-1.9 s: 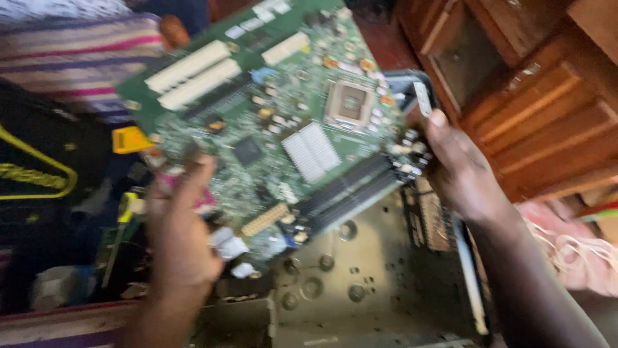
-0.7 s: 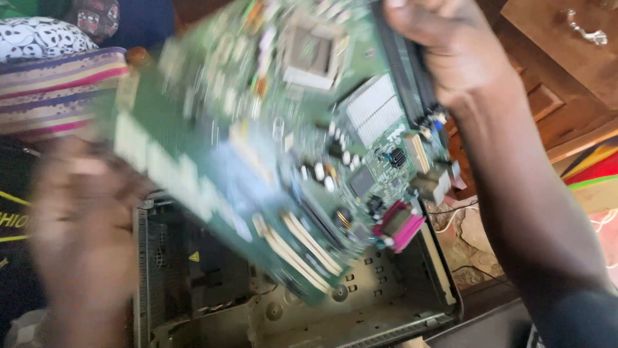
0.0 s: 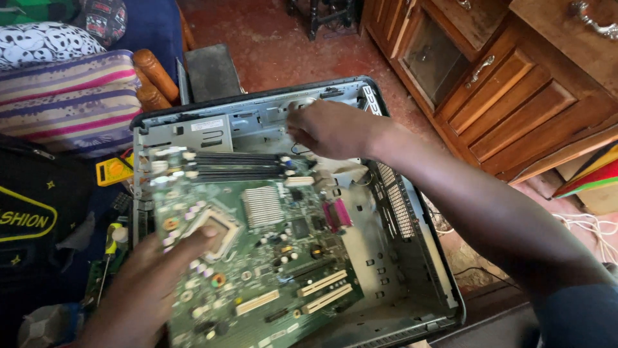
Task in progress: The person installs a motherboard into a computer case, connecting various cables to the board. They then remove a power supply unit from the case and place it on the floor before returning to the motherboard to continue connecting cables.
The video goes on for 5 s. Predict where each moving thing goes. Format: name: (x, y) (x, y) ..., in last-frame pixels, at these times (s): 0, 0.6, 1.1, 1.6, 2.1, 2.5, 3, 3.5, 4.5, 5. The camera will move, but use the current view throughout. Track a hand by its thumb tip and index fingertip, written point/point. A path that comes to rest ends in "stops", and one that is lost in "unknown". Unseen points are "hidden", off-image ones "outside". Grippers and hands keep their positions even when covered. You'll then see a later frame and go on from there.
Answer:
green motherboard: (256, 253) (260, 250) (315, 232) (321, 234) (328, 242) (327, 247) (326, 239) (321, 245) stops
beige ribbon cable: (333, 166) (288, 126) (281, 124) (282, 127) (277, 129) (275, 129) (279, 137) (305, 160) (325, 153) (311, 124)
left hand: (202, 229)/(215, 217) (222, 236)/(237, 233) (294, 217)/(290, 223) (300, 223)/(285, 218) (305, 230)/(276, 223) (303, 237)/(259, 225) (305, 229)/(276, 214) (304, 224)/(272, 196) (303, 162)/(292, 146) (294, 142)/(288, 153)
right hand: (287, 160)/(285, 157) (307, 104)/(316, 114) (291, 102)/(306, 111) (305, 122)/(314, 116) (305, 121)/(313, 113) (310, 124)/(314, 112) (305, 133)/(309, 116) (332, 238)/(307, 194) (334, 240)/(310, 207) (329, 237)/(293, 203)

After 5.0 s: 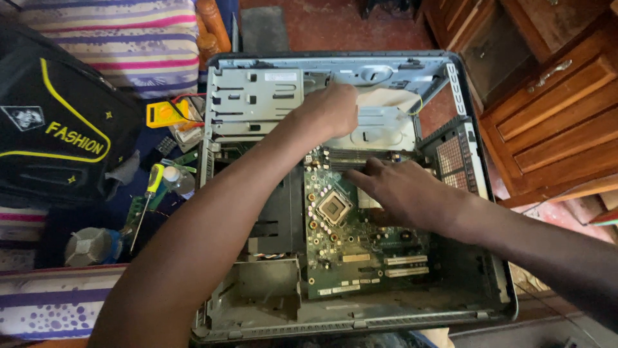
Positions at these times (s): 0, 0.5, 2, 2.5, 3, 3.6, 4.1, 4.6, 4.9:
beige ribbon cable: (372, 98) (376, 103) (377, 143) (382, 141) (391, 140) (393, 138) (383, 139) (379, 142) (378, 147)
open metal computer case: (348, 198) (348, 198) (348, 198) (348, 198) (348, 198) (348, 198) (348, 198) (348, 198) (347, 184)
multicolored fan cable: (270, 256) (270, 256) (270, 256) (277, 262) (285, 261) (259, 255) (287, 256) (297, 253) (297, 253)
left hand: (353, 112)/(343, 124) (359, 110)/(350, 123) (356, 160)/(336, 153) (352, 157)/(347, 151) (353, 156)/(354, 142) (356, 153)/(357, 138) (343, 154)/(345, 146) (370, 171)/(342, 148) (368, 184)/(344, 151)
right hand: (378, 212)/(346, 173) (365, 214)/(340, 181) (325, 261)/(320, 251) (311, 263)/(307, 248) (322, 257)/(324, 255) (307, 254)/(329, 269) (323, 307)/(323, 309) (391, 266)/(391, 252) (501, 177)/(498, 171)

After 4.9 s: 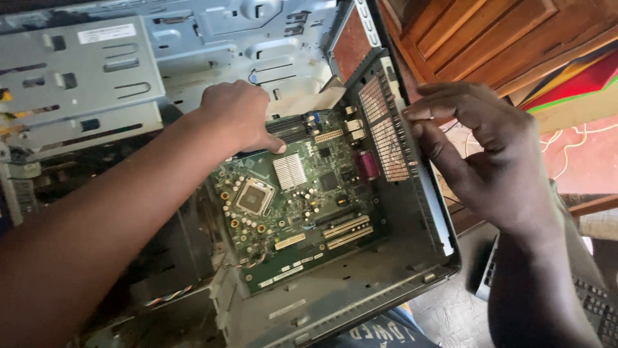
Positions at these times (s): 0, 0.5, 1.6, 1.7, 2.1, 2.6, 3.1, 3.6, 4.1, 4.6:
green motherboard: (295, 196) (302, 194) (290, 196) (290, 196) (295, 199) (293, 200) (295, 198) (295, 199) (301, 203) (311, 197)
beige ribbon cable: (290, 105) (300, 106) (272, 57) (276, 60) (231, 75) (232, 74) (236, 72) (235, 75) (228, 102) (231, 100)
left hand: (286, 154)/(249, 120) (291, 150)/(262, 120) (270, 75)/(262, 50) (276, 77)/(262, 55) (309, 169)/(290, 125) (311, 148)/(304, 112) (305, 145)/(312, 109) (299, 145)/(311, 110) (282, 198)/(278, 135) (284, 237)/(301, 179)
right hand: (416, 126)/(413, 118) (345, 146)/(337, 125) (309, 78)/(313, 66) (310, 79)/(311, 74) (298, 67)/(309, 73) (306, 79)/(302, 68) (308, 76)/(304, 71) (298, 78)/(307, 79) (300, 88)/(302, 80) (333, 91)/(321, 78)

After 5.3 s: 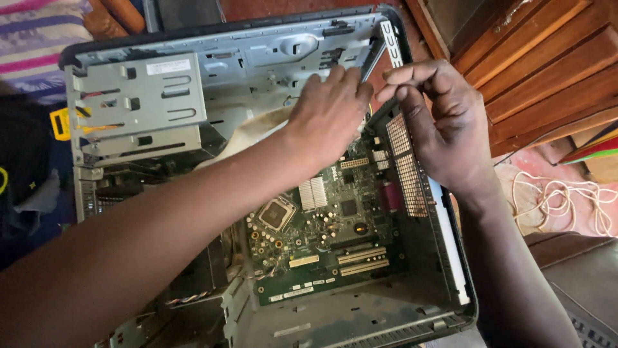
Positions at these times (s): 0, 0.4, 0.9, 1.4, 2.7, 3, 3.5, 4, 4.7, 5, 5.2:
beige ribbon cable: (266, 122) (251, 117) (354, 128) (249, 113) (254, 112) (254, 112) (259, 112) (257, 118) (358, 118) (354, 115) (355, 124)
left hand: (339, 128)/(358, 88) (364, 127)/(352, 127) (344, 121)/(348, 129) (350, 126)/(357, 119) (346, 124)/(359, 109) (344, 123)/(360, 111) (346, 127)/(352, 120) (343, 133)/(353, 117) (347, 137)/(349, 106) (344, 141)/(352, 122) (348, 140)/(350, 133)
right hand: (399, 84)/(388, 79) (400, 87)/(389, 80) (398, 88)/(385, 83) (398, 89)/(387, 84) (397, 90)/(385, 84) (397, 89)/(385, 86) (392, 89)/(381, 86) (386, 95)/(380, 89) (397, 112)/(399, 100) (398, 113)/(402, 111) (399, 119)/(403, 108)

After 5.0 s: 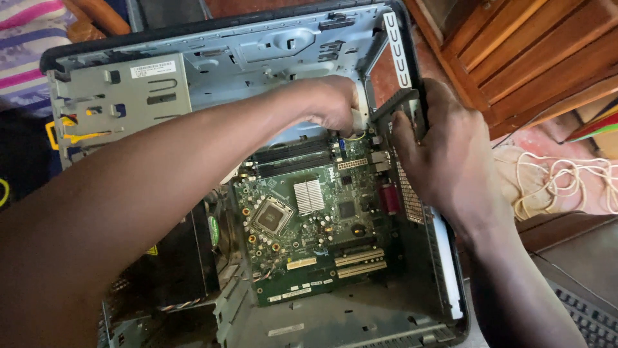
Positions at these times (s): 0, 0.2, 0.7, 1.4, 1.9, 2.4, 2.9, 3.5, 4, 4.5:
open metal computer case: (261, 189) (259, 188) (258, 189) (255, 197) (308, 207) outside outside (159, 252) (169, 217) (188, 208)
left hand: (346, 136)/(356, 114) (351, 135)/(354, 126) (369, 133)/(358, 112) (358, 130)/(351, 125) (408, 118)/(410, 114) outside/(63, 300) outside (89, 236)/(97, 216) (160, 143)/(174, 140) (105, 176)/(106, 169)
right hand: (401, 114)/(406, 111) (402, 121)/(407, 108) (401, 120)/(408, 102) (402, 119)/(416, 112) (388, 116)/(407, 111) (199, 275)/(169, 206) (89, 339)/(18, 289) (163, 261)/(111, 214) (173, 242)/(133, 203) (199, 231)/(165, 186)

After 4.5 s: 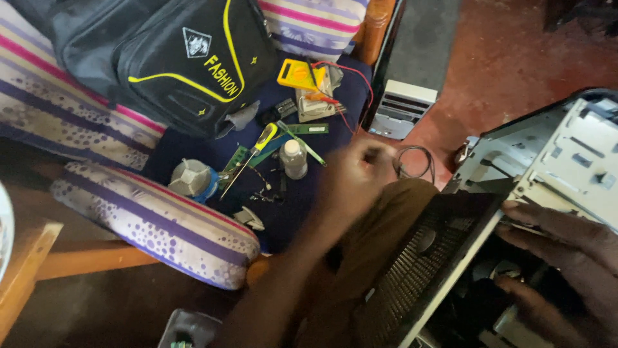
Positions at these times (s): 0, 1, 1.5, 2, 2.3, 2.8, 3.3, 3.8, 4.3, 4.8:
open metal computer case: (541, 271) (559, 310) (580, 298) (601, 294) (616, 302) outside outside outside outside outside
dark gray and silver computer tower: (417, 58) (417, 58) (417, 58) (417, 58) (417, 58) (417, 58) (426, 45) (433, 38) (427, 46) (430, 57)
left hand: (385, 156)/(384, 149) (238, 151)/(228, 145) (300, 121)/(299, 113) (306, 137)/(304, 127) (295, 126)/(285, 124) (460, 55)/(448, 61) (427, 123)/(443, 103) (445, 102)/(456, 79) (412, 79)/(391, 75) (417, 103)/(399, 99)
right hand: (501, 288)/(508, 226) (499, 305)/(501, 242) (499, 296)/(498, 236) (512, 290)/(509, 229) (521, 290)/(521, 228) (524, 280)/(524, 217) (509, 234)/(514, 170) (549, 189)/(563, 126) (534, 40)/(543, 45) (544, 36)/(548, 46)

